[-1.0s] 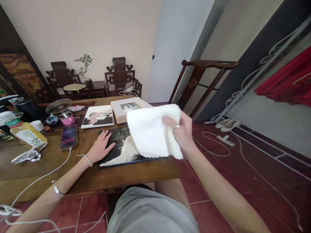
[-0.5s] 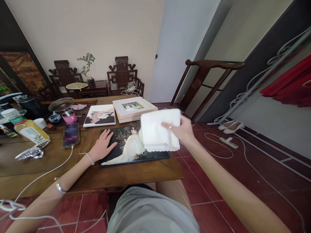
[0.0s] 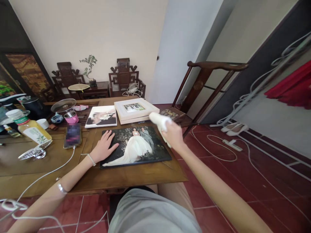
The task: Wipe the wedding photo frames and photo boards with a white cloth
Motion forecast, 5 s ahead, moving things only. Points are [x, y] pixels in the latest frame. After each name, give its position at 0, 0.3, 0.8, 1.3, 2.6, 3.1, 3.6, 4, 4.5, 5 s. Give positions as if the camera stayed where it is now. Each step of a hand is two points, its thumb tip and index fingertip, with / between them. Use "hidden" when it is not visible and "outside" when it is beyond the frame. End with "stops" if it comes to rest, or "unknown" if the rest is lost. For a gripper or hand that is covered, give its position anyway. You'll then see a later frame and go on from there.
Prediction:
white cloth: [160, 124] [166, 120] [163, 121] [163, 119] [164, 111] [144, 126] [147, 130] [148, 132] [155, 143] [150, 131]
right hand: [164, 129]/[162, 126] [167, 119]/[165, 115] [164, 122]/[161, 118] [163, 120]/[159, 117] [166, 118]/[160, 115] [145, 138]/[137, 135] [148, 146]/[139, 143] [149, 148]/[140, 144] [159, 161]/[149, 157] [148, 145]/[140, 141]

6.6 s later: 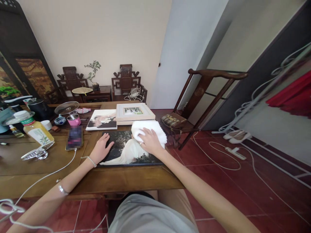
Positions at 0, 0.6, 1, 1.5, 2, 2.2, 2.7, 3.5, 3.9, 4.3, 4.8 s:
white cloth: [148, 133] [147, 154] [152, 132] [159, 155] [150, 132] [155, 149] [155, 136] [148, 141] [145, 144] [139, 142] [139, 155]
right hand: [140, 141]/[137, 136] [146, 174]/[136, 169] [144, 138]/[141, 135] [157, 172]/[152, 173] [143, 142]/[138, 137] [153, 166]/[144, 162] [150, 147]/[142, 142] [143, 155]/[137, 151] [138, 161]/[131, 155] [133, 157]/[125, 153] [131, 175]/[124, 169]

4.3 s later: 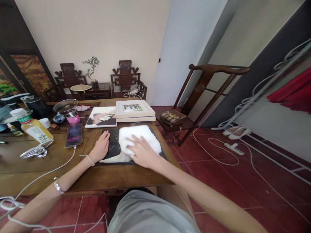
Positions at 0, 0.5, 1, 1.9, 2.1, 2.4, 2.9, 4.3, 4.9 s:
white cloth: [139, 140] [139, 152] [128, 130] [126, 130] [128, 142] [138, 150] [124, 143] [112, 126] [150, 128]
left hand: [108, 141]/[111, 134] [108, 141]/[111, 134] [108, 141]/[112, 133] [108, 141]/[112, 133] [109, 142]/[112, 134] [109, 141]/[111, 134] [104, 132]/[108, 128] [111, 140]/[116, 137] [111, 141]/[114, 137]
right hand: [133, 154]/[125, 150] [131, 172]/[124, 166] [122, 140]/[114, 135] [117, 138]/[112, 136] [119, 158]/[113, 154] [135, 167]/[123, 162] [115, 160]/[108, 158] [99, 127]/[102, 126] [145, 122]/[144, 126]

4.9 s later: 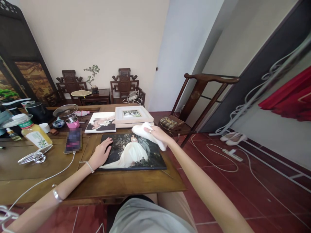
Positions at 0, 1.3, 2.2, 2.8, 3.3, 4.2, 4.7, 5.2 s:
white cloth: [149, 134] [153, 143] [148, 138] [147, 144] [148, 156] [140, 158] [131, 137] [131, 161]
right hand: [144, 128]/[143, 131] [149, 151]/[145, 152] [143, 147]/[138, 145] [143, 155]/[137, 155] [145, 174]/[137, 171] [135, 178]/[127, 173] [126, 146]/[120, 143] [125, 185]/[117, 178]

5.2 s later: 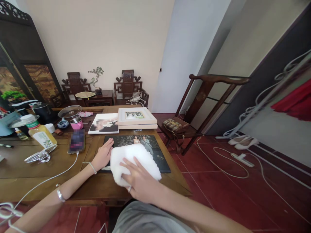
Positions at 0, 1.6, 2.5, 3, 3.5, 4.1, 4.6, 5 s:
white cloth: [134, 163] [121, 151] [114, 134] [153, 135] [162, 165] [157, 136] [166, 168] [155, 139]
left hand: [113, 147]/[116, 142] [105, 138]/[109, 134] [115, 148]/[118, 145] stops
right hand: [127, 187]/[120, 179] [116, 169]/[109, 165] [106, 136]/[108, 136] [148, 140]/[144, 140] [160, 175]/[161, 180] [152, 140]/[150, 141] [168, 183]/[160, 186] [150, 145]/[145, 144]

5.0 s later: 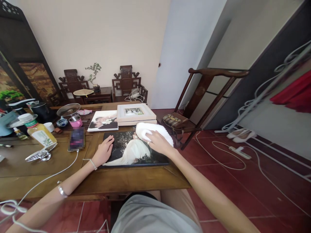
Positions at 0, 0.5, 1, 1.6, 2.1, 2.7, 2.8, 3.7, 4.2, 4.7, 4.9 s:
white cloth: [154, 134] [156, 164] [150, 132] [145, 153] [138, 137] [142, 131] [141, 132] [137, 149] [135, 162] [132, 131] [132, 134]
right hand: [150, 141]/[144, 140] [157, 182]/[151, 185] [143, 137]/[140, 136] [140, 169]/[139, 169] [129, 144]/[127, 143] [134, 136]/[131, 136] [133, 136]/[129, 136] unknown

